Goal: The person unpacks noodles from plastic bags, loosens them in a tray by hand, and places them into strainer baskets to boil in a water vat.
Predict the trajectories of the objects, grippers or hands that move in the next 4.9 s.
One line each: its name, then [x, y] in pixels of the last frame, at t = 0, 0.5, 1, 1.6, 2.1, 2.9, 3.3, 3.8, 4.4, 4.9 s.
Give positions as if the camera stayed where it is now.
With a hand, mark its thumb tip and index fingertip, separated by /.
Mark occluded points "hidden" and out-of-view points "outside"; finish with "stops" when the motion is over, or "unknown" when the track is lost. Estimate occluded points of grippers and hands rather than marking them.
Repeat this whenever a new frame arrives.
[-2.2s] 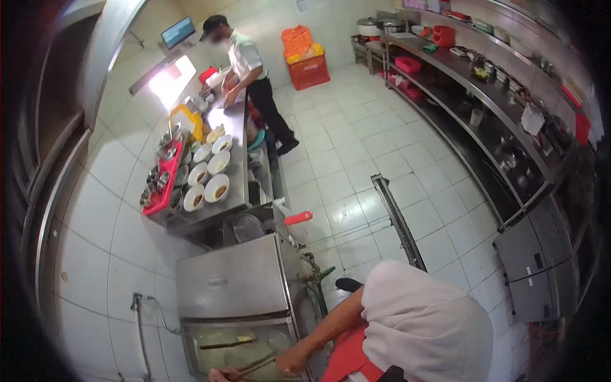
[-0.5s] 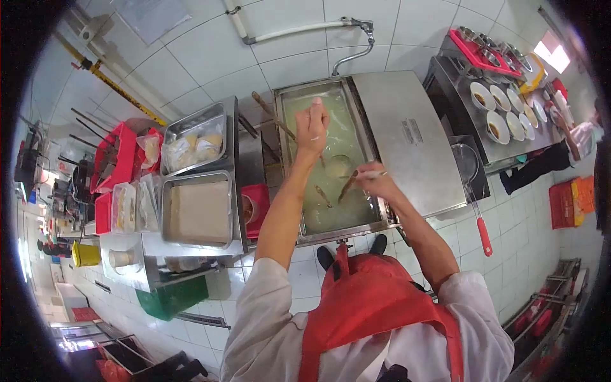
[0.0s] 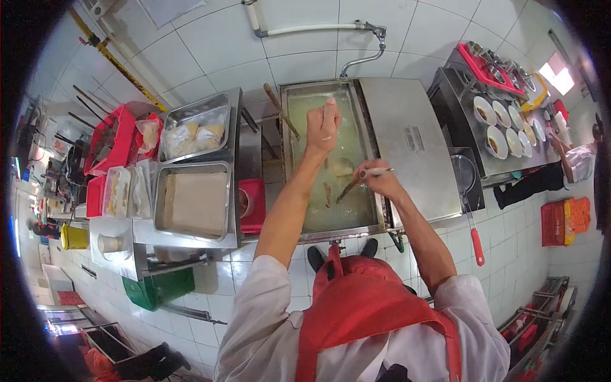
white-handled metal cooking fork: [372, 172] [373, 173] [368, 180] [376, 176] [377, 180] [399, 189] [428, 208] [366, 189] [343, 176] [344, 174]
wooden-handled strainer basket: [326, 158] [327, 160] [328, 162] [331, 160] [334, 159] [343, 148] [346, 132] stops
wooden-handled strainer basket: [283, 113] [283, 113] [283, 113] [283, 113] [283, 113] [283, 113] [283, 113] [310, 149] stops
left hand: [330, 100]/[332, 126] [332, 102]/[333, 128] [334, 106]/[336, 133] [339, 108]/[337, 133] [344, 105]/[344, 132] [359, 84]/[359, 111] [257, 62]/[243, 64] [324, 95]/[312, 118] [327, 127]/[317, 147] [321, 123]/[312, 144]
right hand: [360, 176]/[359, 177] [363, 174]/[362, 175] [359, 181]/[361, 180] [367, 179]/[367, 177] [364, 185]/[364, 186] [393, 185]/[392, 189] [432, 204]/[422, 205] [357, 190]/[354, 189] [339, 186]/[336, 181] [342, 182]/[343, 176]

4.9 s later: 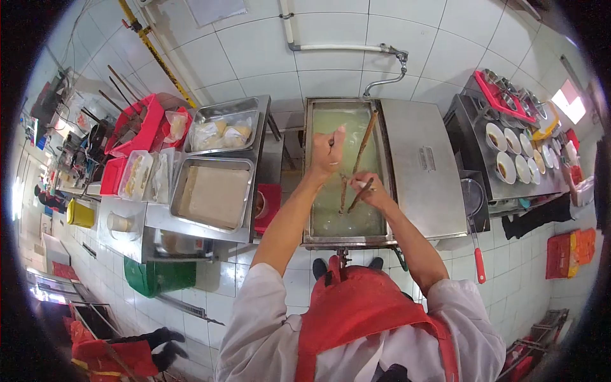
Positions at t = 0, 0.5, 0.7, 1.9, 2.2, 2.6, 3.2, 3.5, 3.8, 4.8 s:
white-handled metal cooking fork: [359, 183] [360, 182] [365, 176] [362, 183] [365, 180] [361, 183] [358, 194] [369, 200] [503, 260] hidden
wooden-handled strainer basket: [332, 158] [337, 158] [338, 157] [322, 164] [338, 159] [346, 165] [343, 163] [341, 158] [337, 154] hidden
left hand: [344, 130]/[334, 149] [348, 131]/[339, 148] [349, 130]/[340, 149] [337, 132]/[337, 141] [339, 129]/[330, 148] [347, 131]/[337, 152] [345, 129]/[335, 149] [341, 117]/[334, 140] [317, 89]/[314, 110] [296, 362]/[296, 364]
right hand: [356, 190]/[358, 185] [355, 182]/[355, 181] [357, 178]/[355, 180] [351, 190]/[351, 186] [353, 187]/[360, 188] [355, 180]/[358, 188] [352, 192]/[352, 193] [365, 196]/[362, 194] [498, 252]/[495, 246] [408, 297]/[406, 300]

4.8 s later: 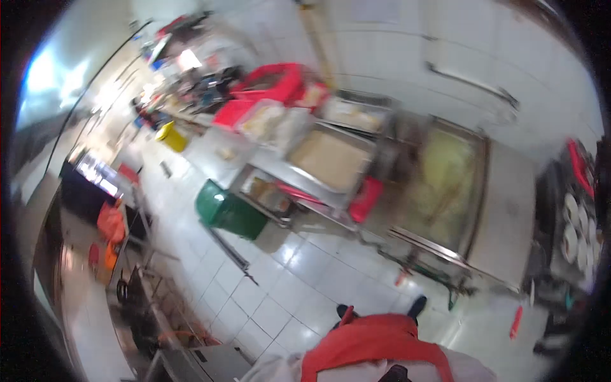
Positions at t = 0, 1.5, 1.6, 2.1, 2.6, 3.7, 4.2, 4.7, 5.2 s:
clear plastic noodle bag: [312, 96] [307, 95] [302, 84] [327, 133] [326, 137] [242, 127] [176, 163] [169, 215] [147, 238]
portion of raw yellow noodles: hidden [303, 93] [298, 82] [318, 137] [316, 130] [321, 152] stops
small white paper label: hidden hidden hidden hidden hidden hidden [317, 112] [166, 219] [144, 237]
left hand: [306, 345]/[305, 347] [232, 229]/[235, 233] [236, 230]/[238, 231] [257, 211]/[258, 213] [247, 204]/[249, 204] [228, 125]/[232, 124] [164, 168]/[168, 164] [171, 213]/[172, 212] [160, 251]/[165, 252]
right hand: [439, 335]/[436, 337] [304, 91]/[312, 88] [303, 81]/[309, 80] [326, 138]/[328, 136] [319, 131]/[327, 125] [337, 152]/[348, 147] [319, 108]/[323, 107] [165, 215]/[164, 214] [145, 231]/[138, 229]

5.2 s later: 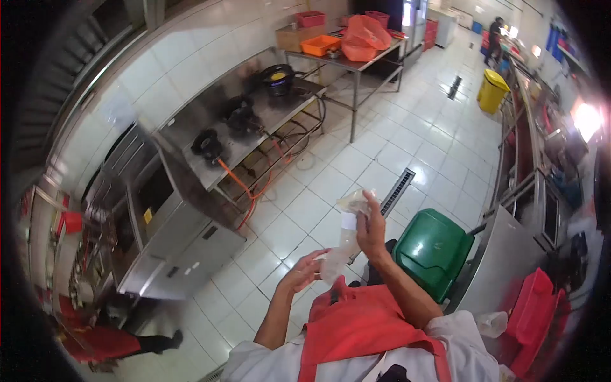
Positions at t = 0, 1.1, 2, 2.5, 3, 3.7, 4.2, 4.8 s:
left hand: [325, 262]/[331, 251] [412, 262]/[413, 259] outside outside outside outside outside outside
right hand: [364, 216]/[365, 197] [409, 306]/[409, 301] outside outside outside outside outside outside

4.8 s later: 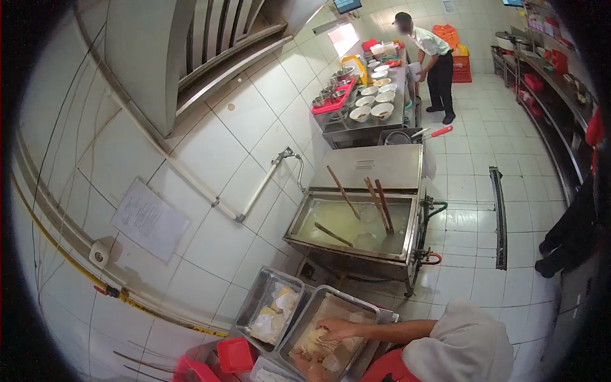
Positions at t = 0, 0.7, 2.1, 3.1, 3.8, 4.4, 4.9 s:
portion of raw yellow noodles: [315, 342] [309, 348] [300, 352] [299, 353] [301, 350] [297, 346] [301, 350]
right hand: [323, 338]/[317, 328] [320, 351]/[307, 340] [314, 353]/[299, 345] [322, 350]/[296, 340] [316, 353]/[294, 343] [318, 352]/[297, 343] [305, 352]/[284, 340]

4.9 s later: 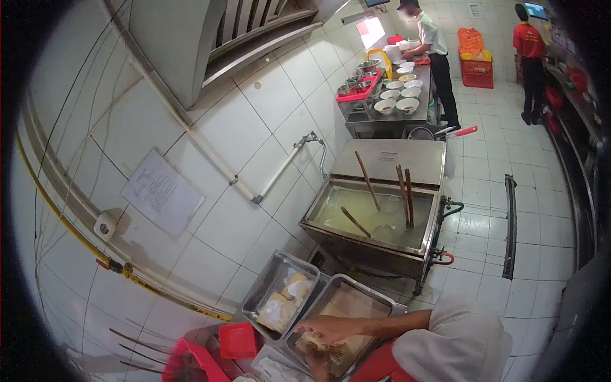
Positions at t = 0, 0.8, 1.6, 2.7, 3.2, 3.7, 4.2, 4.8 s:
portion of raw yellow noodles: [317, 341] [317, 342] [319, 345] [327, 344] [328, 347] [336, 342] [347, 336] [352, 332]
left hand: [330, 346]/[314, 338] [337, 342]/[314, 336] [328, 348]/[307, 342] [310, 356]/[301, 349] [327, 349]/[309, 343] outside outside outside/[192, 375]
right hand: [317, 343]/[296, 329] [317, 342]/[300, 332] [335, 343]/[318, 336] [342, 329]/[326, 326] [340, 343]/[323, 335] [339, 344]/[322, 334] [348, 337]/[337, 321] [359, 329]/[348, 313]

